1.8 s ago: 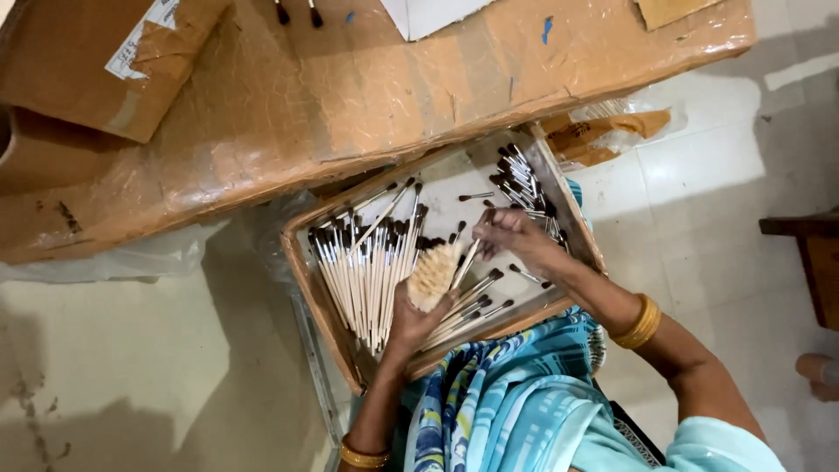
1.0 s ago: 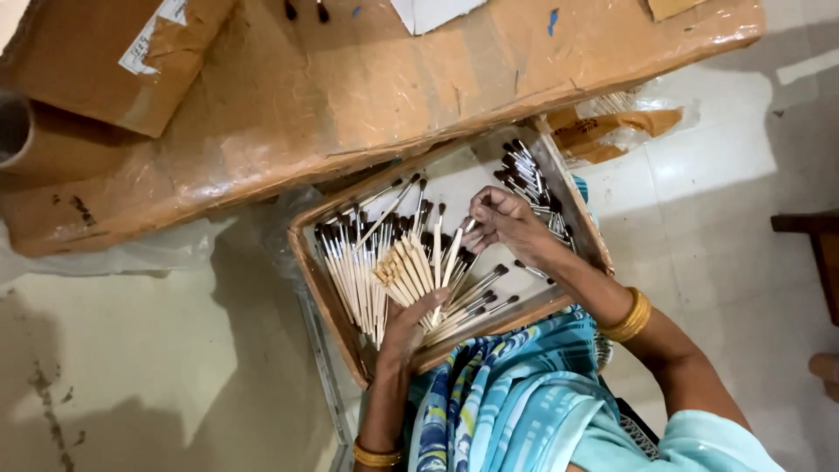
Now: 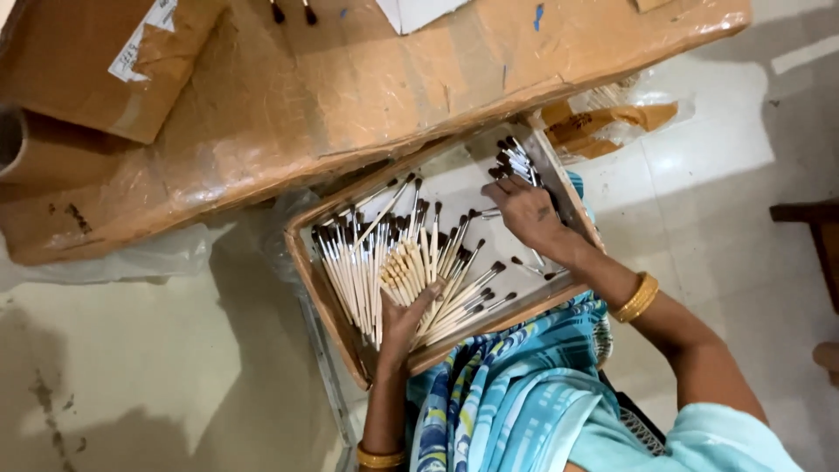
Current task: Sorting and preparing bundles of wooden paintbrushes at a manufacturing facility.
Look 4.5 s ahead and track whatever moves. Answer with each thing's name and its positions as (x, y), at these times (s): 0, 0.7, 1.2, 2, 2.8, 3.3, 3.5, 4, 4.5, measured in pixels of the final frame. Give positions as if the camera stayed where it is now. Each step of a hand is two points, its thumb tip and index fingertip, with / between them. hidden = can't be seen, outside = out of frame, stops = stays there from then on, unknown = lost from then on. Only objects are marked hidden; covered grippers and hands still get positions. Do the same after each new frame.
bundle of wooden brush handles: (408, 273) (409, 273) (444, 277) (419, 277) (411, 293) (411, 274) (419, 274) (446, 291) (405, 293)
small paintbrush: (490, 212) (456, 245) (468, 239) hidden hidden hidden hidden hidden hidden
small paintbrush: hidden hidden hidden hidden hidden (482, 222) (468, 250) (475, 254) hidden
left hand: (434, 286)/(406, 263) (440, 283)/(436, 269) (453, 284)/(445, 267) (452, 291)/(447, 278) (438, 308)/(427, 296) (441, 291)/(435, 273) (450, 288)/(447, 274) (454, 291)/(436, 274) (432, 312)/(420, 300)
right hand: (505, 207)/(486, 193) (482, 205)/(477, 210) (479, 215)/(480, 222) (486, 232)/(485, 235) (513, 233)/(503, 219) (492, 216)/(488, 214) (495, 209)/(488, 216) (484, 227)/(484, 234) (514, 200)/(504, 183)

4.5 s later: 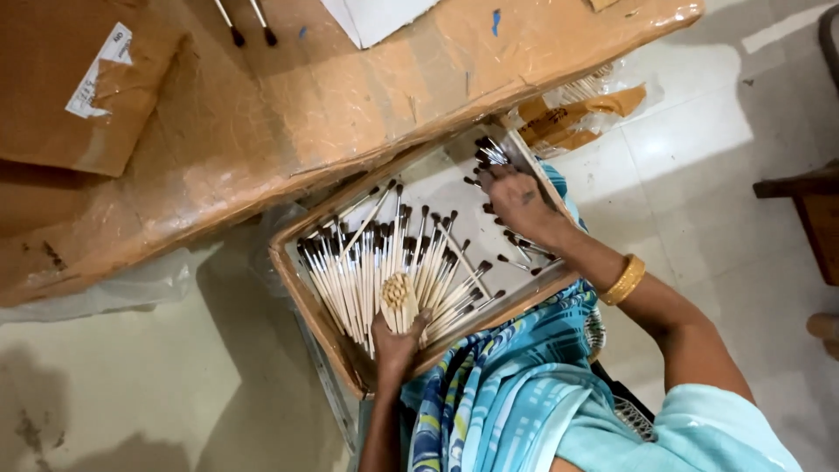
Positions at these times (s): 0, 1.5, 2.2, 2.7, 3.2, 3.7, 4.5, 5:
bundle of wooden brush handles: (399, 299) (405, 286) (408, 281) (422, 275) (419, 273) (417, 294) (414, 274) (430, 293)
left hand: (426, 316)/(415, 305) (425, 293)/(416, 276) (435, 295)/(421, 282) (451, 290)/(438, 263) (453, 290)/(443, 268) (439, 306)/(421, 289) (446, 279)/(441, 270) (430, 293)/(431, 282)
right hand: (501, 200)/(489, 184) (486, 245)/(500, 241) (482, 195)/(479, 178) (467, 226)/(463, 228) (464, 243)/(463, 245) (499, 193)/(505, 182) (473, 221)/(472, 224) (467, 209)/(480, 215)

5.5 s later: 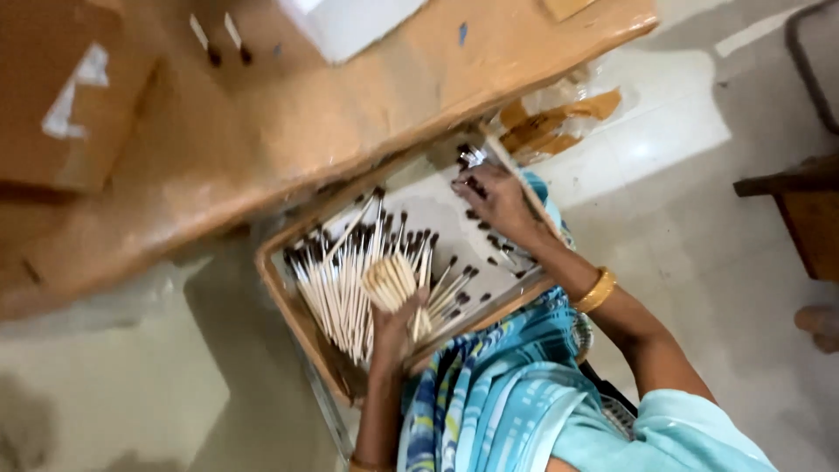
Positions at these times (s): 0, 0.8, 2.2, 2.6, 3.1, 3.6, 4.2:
bundle of wooden brush handles: (392, 286) (434, 279) (434, 282) (378, 308) (388, 286) (402, 300) (384, 285)
small paintbrush: (469, 185) (449, 244) hidden hidden hidden hidden hidden
left hand: (422, 293)/(409, 277) (438, 286)/(434, 266) (433, 284)/(424, 276) (408, 313)/(392, 306) (417, 289)/(416, 275) (414, 306)/(404, 292) (413, 284)/(405, 271)
right hand: (458, 191)/(462, 183) (450, 235)/(453, 241) (440, 228)/(443, 232) (435, 166)/(430, 149) (437, 232)/(434, 234) (483, 196)/(476, 179) (466, 197)/(465, 195)

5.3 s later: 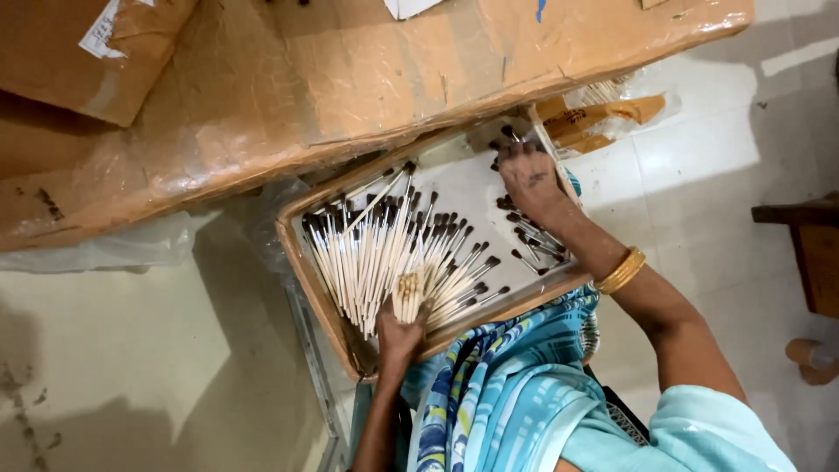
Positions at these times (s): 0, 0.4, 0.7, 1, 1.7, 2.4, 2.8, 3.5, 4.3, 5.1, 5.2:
bundle of wooden brush handles: (406, 295) (395, 288) (402, 277) (406, 277) (397, 281) (417, 270) (404, 297) (411, 272) (391, 294) (414, 263) (416, 265)
small paintbrush: hidden (504, 171) (442, 266) (451, 258) hidden hidden hidden hidden hidden hidden hidden
left hand: (430, 303)/(412, 292) (425, 290)/(402, 282) (432, 282)/(431, 273) (441, 283)/(435, 273) (427, 292)/(404, 279) (445, 271)/(440, 259) (426, 301)/(410, 287) (442, 280)/(441, 268) (418, 297)/(409, 291) (445, 272)/(445, 261) (445, 274)/(446, 263)
right hand: (513, 174)/(513, 169) (499, 178)/(500, 168) (467, 223)/(461, 223) (463, 232)/(461, 236) (491, 148)/(496, 133) (463, 217)/(463, 223) (468, 166)/(481, 155) (473, 220)/(466, 222) (493, 163)/(491, 161) (472, 214)/(466, 216) (471, 218)/(468, 221)

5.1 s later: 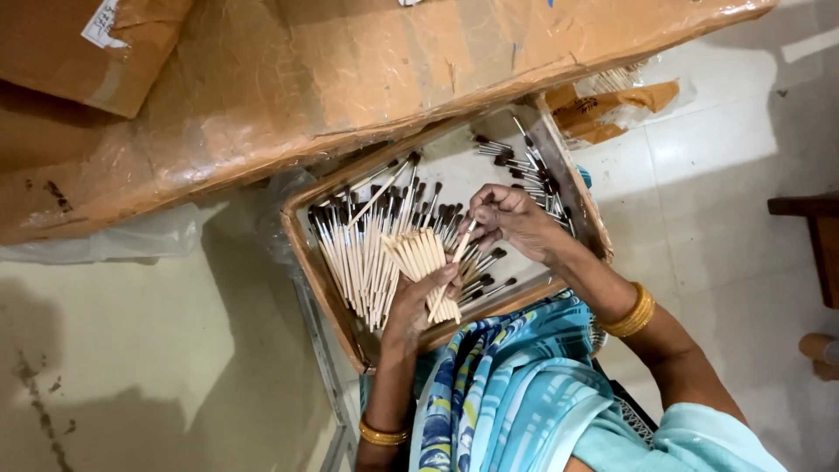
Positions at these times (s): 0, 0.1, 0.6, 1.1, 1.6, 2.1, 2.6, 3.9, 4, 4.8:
bundle of wooden brush handles: (421, 261) (422, 263) (422, 277) (398, 263) (421, 260) (402, 293) (410, 266) (417, 269) (438, 273) (417, 264)
small paintbrush: hidden hidden hidden (474, 189) (463, 243) hidden hidden hidden hidden hidden
left hand: (451, 270)/(451, 260) (452, 273)/(453, 261) (435, 283)/(419, 264) (430, 268)/(430, 255) (455, 264)/(450, 248) (423, 303)/(405, 300) (441, 266)/(442, 256) (455, 272)/(447, 259) (449, 276)/(445, 266) (444, 271)/(438, 256)
right hand: (479, 212)/(474, 215) (479, 216)/(475, 219) (504, 169)/(486, 161) (469, 186)/(469, 184) (473, 218)/(473, 218) (486, 158)/(483, 142) (468, 212)/(465, 214) (469, 227)/(469, 230) (464, 226)/(464, 230) (478, 197)/(475, 196)

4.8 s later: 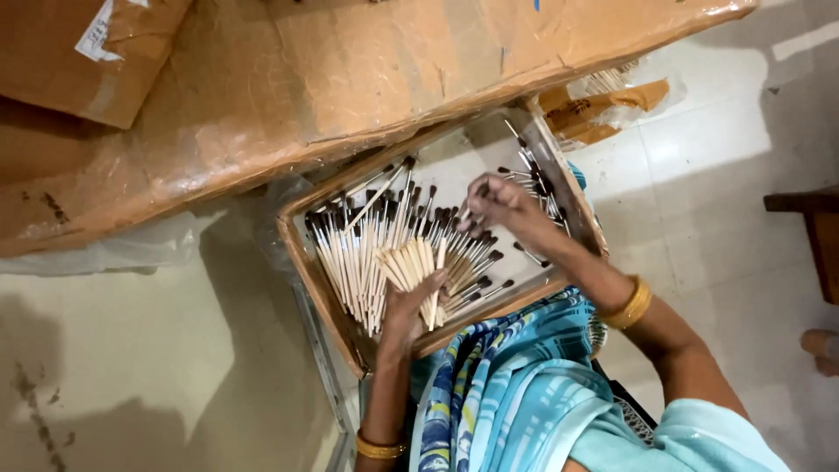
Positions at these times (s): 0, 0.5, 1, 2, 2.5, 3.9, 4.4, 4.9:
bundle of wooden brush handles: (413, 269) (417, 267) (406, 294) (406, 270) (431, 287) (424, 290) (408, 274) (434, 274)
small paintbrush: (468, 210) (460, 250) hidden hidden hidden hidden hidden hidden
small paintbrush: hidden hidden hidden hidden hidden hidden (506, 165) (467, 245)
left hand: (440, 275)/(434, 260) (455, 273)/(451, 261) (424, 299)/(418, 292) (431, 276)/(437, 264) (434, 286)/(432, 274) (432, 300)/(431, 285) (432, 277)/(420, 264) (455, 275)/(452, 261)
right hand: (472, 200)/(470, 200) (472, 223)/(472, 226) (504, 190)/(496, 177) (464, 218)/(457, 218) (471, 209)/(473, 208) (538, 163)/(529, 158) (492, 172)/(495, 163) (476, 217)/(475, 223)

